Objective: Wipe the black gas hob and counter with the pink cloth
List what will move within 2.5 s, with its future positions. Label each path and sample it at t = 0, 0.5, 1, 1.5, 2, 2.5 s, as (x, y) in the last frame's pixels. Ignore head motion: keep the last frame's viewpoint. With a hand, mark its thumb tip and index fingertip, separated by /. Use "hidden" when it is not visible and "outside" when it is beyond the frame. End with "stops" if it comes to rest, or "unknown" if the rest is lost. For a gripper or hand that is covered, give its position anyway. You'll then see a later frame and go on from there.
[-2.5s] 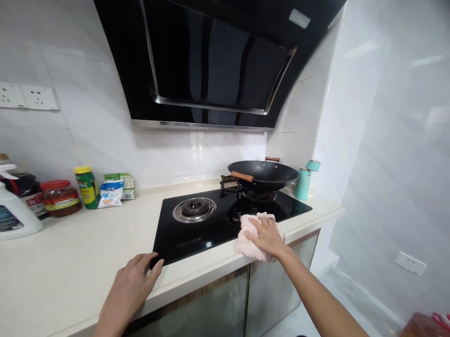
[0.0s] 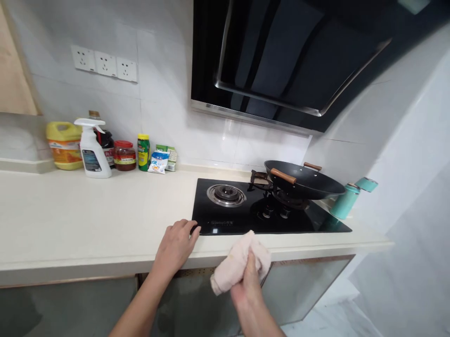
pink cloth: (239, 263) (232, 286) (243, 214) (246, 202) (232, 215) (188, 246)
left hand: (198, 228)/(197, 225) (197, 228)/(197, 226) (195, 229)/(196, 226) (196, 230)/(196, 226) (190, 223)/(191, 216) (170, 216)/(172, 213)
right hand: (246, 250)/(237, 243) (241, 258)/(220, 269) (242, 213)/(249, 201) (240, 199)/(245, 193) (223, 221)/(229, 210) (181, 274)/(177, 250)

